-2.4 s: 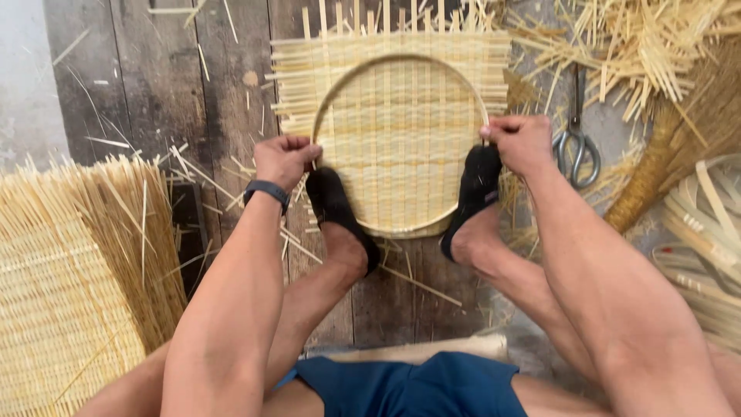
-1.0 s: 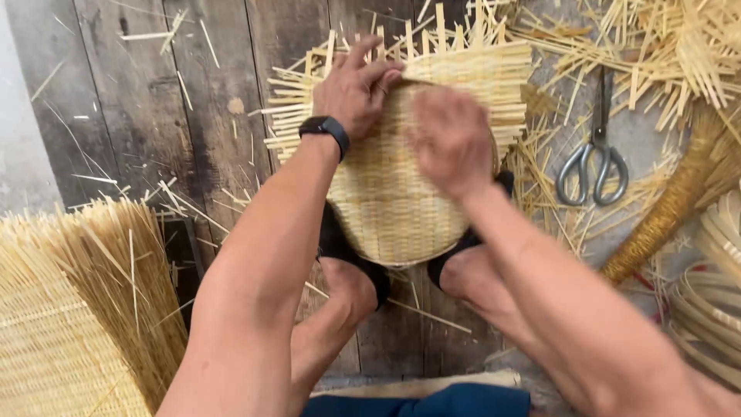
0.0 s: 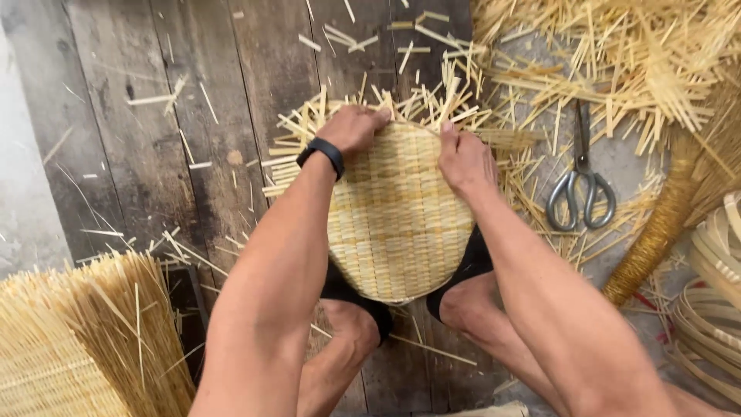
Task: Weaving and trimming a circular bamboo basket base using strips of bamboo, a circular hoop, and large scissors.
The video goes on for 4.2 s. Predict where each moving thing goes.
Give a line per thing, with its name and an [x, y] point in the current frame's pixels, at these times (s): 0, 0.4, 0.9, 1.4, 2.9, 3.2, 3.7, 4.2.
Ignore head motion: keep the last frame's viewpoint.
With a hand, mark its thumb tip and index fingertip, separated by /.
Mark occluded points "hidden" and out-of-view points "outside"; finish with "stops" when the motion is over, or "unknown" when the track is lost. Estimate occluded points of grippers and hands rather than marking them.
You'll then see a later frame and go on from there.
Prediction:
round dark wooden mold with handles: hidden hidden hidden hidden [402, 198] [391, 199] [389, 212] [391, 209]
large gray scissors: [581, 171] [581, 171] [581, 171] [581, 171] [567, 162] [566, 197] [639, 180] [537, 207]
left hand: [389, 108]/[378, 131] [299, 141]/[293, 140] [309, 144]/[312, 159] [289, 181]/[275, 179] [428, 151]/[349, 175] [426, 208]/[345, 157] [418, 241]/[369, 164] [424, 236]/[372, 158]
right hand: [453, 123]/[453, 152] [320, 124]/[339, 140] [330, 114]/[357, 130] [659, 211]/[667, 203] [547, 211]/[578, 196] [544, 233]/[550, 221] [575, 217]/[561, 213] [500, 232]/[516, 235]

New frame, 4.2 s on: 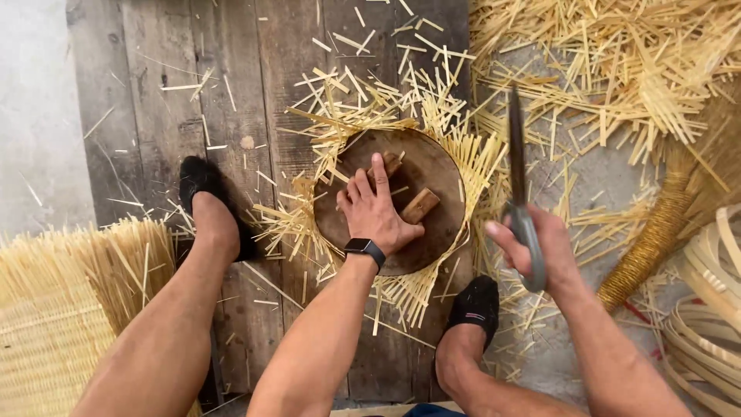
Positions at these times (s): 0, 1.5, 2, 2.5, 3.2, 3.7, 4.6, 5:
round woven bamboo basket base with hoop rim: [389, 203] [396, 211] [396, 217] stops
round dark wooden mold with handles: [389, 203] [396, 211] [395, 217] stops
large gray scissors: [520, 203] [494, 190] [484, 190] [490, 198] [473, 182] [511, 194] [474, 175] [472, 174]
left hand: [420, 231]/[373, 153] [412, 250]/[392, 164] [399, 259]/[407, 174] [401, 263]/[407, 176] [434, 242]/[359, 185] [432, 243]/[373, 175] [431, 216]/[376, 173] [436, 226]/[380, 184]
right hand: [489, 228]/[507, 234] [516, 198]/[528, 202] [502, 205]/[515, 204] [511, 212]/[526, 216] [475, 189]/[508, 174] [513, 214]/[545, 197] [478, 195]/[502, 156] [487, 191]/[514, 180]

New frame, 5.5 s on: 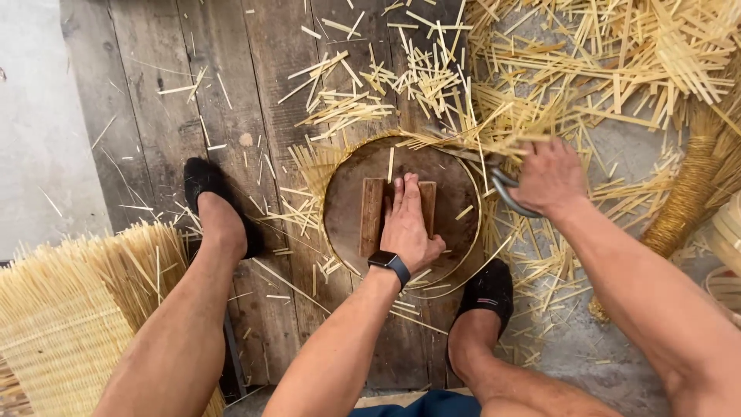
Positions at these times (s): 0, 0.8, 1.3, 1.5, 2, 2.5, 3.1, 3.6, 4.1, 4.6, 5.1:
large gray scissors: [492, 162] [509, 171] [495, 157] [499, 168] [503, 171] [500, 170] [474, 162] [465, 156] [564, 163] [622, 163] [571, 167]
clump of bamboo offcuts: hidden [488, 135] [488, 135] [488, 135] [488, 135] [488, 135] [507, 144] [481, 104] [505, 101] [544, 97] hidden
left hand: [434, 238]/[411, 173] [407, 246]/[431, 192] [404, 254]/[432, 207] [405, 245]/[437, 204] [396, 252]/[433, 224] [421, 198]/[354, 187] [440, 199]/[364, 180] [439, 219]/[372, 177] [440, 234]/[383, 176] [440, 235]/[382, 177] [395, 149]/[388, 136]
right hand: [497, 169]/[527, 146] [524, 172]/[544, 181] [512, 167]/[529, 166] [498, 168]/[528, 153] [499, 171]/[531, 164] [504, 177]/[533, 161] [485, 172]/[508, 156] [479, 169]/[507, 142] [542, 168]/[561, 186] [603, 160]/[607, 174] [559, 211]/[599, 190]

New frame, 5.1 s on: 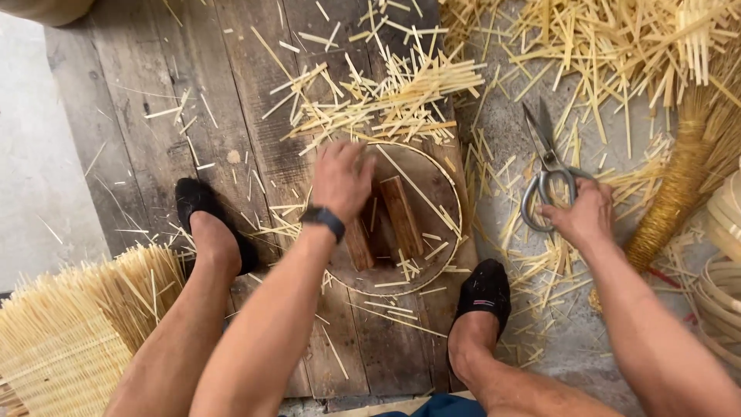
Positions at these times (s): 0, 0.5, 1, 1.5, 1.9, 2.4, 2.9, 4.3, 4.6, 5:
round woven bamboo basket base with hoop rim: [386, 218] [387, 218] [388, 220] [384, 222] [391, 217] [392, 204] [389, 209] [431, 160] [358, 171] [307, 171]
round dark wooden mold with handles: [386, 218] [389, 218] [388, 220] [384, 222] [391, 217] [391, 204] [388, 210] [438, 200] [481, 261] [430, 222]
left hand: [373, 159]/[366, 146] [437, 164]/[426, 157] [327, 151]/[317, 170] [328, 180]/[319, 178] [324, 241]/[321, 245] [373, 273]/[365, 277] [369, 270]/[361, 270] [398, 190]/[386, 156] [311, 166]/[308, 140] [178, 145]/[191, 194]
right hand: [540, 209]/[577, 187] [456, 213]/[463, 212] [457, 236]/[470, 238] [460, 239]/[465, 236] [454, 244]/[462, 243] [461, 233]/[469, 229] [462, 233]/[471, 226] [440, 221]/[433, 188] [459, 247]/[452, 217] [456, 248]/[443, 233]

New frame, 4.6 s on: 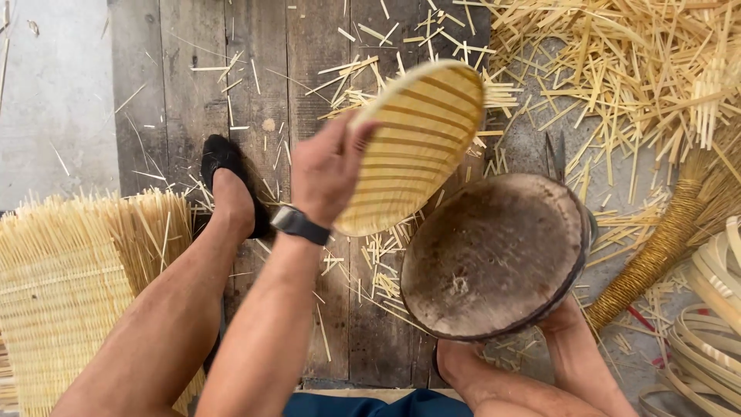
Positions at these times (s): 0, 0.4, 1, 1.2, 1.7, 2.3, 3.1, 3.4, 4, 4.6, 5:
round woven bamboo basket base with hoop rim: [405, 148] [344, 145] [418, 188] [411, 185] [393, 144] [173, 37] [197, 51] stops
round dark wooden mold with handles: [496, 256] [448, 218] [480, 254] [469, 249] [442, 236] [434, 192] [398, 175] [398, 175] hidden hidden hidden
square woven bamboo mat: [64, 301] [64, 301] [64, 301] [64, 301] [64, 301] [64, 301] [69, 309] [58, 306] [386, 177] [401, 177] [403, 174]
left hand: [373, 130]/[367, 109] [242, 87]/[237, 138] [385, 127]/[363, 114] [478, 261]/[473, 220] [343, 228]/[371, 209] [215, 105]/[215, 85] [158, 302]/[125, 296] [132, 270]/[115, 266] [370, 275]/[401, 249] [323, 186]/[318, 180] [328, 187]/[318, 175]
right hand: [473, 243]/[470, 216] [465, 248]/[454, 233] [479, 273]/[473, 264] [468, 272]/[472, 273] [472, 266]/[470, 265] [483, 269]/[479, 263] [436, 267]/[430, 265] [443, 261]/[437, 259] [508, 184]/[480, 180] [482, 200]/[488, 180] [486, 193]/[492, 174]

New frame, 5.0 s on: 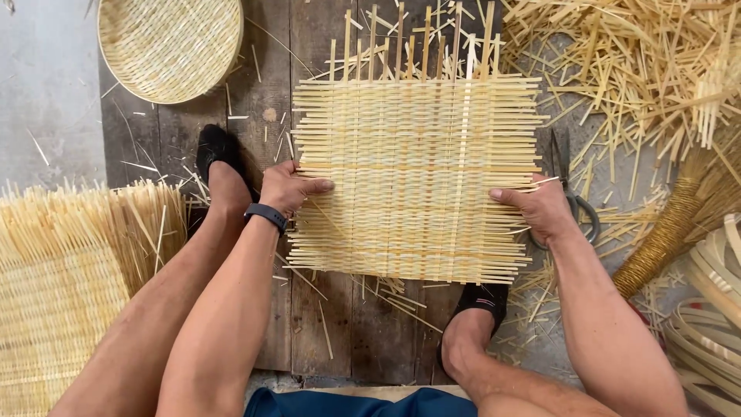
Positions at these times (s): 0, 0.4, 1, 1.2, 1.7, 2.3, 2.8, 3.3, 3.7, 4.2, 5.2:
thin bamboo hoop: hidden hidden hidden outside outside [694, 98] [493, 148] [425, 133] [446, 155] [430, 175] [420, 169]
left hand: [330, 185]/[318, 173] [340, 184]/[291, 147] [397, 261]/[430, 203] [399, 264]/[433, 203] [401, 261]/[435, 199] [434, 131]/[459, 124] [336, 128]/[354, 154] [378, 158]/[401, 178] [295, 115]/[299, 120] [306, 126]/[315, 152] [340, 169]/[332, 164]
right hand: [493, 195]/[497, 176] [495, 195]/[496, 175] outside outside unknown

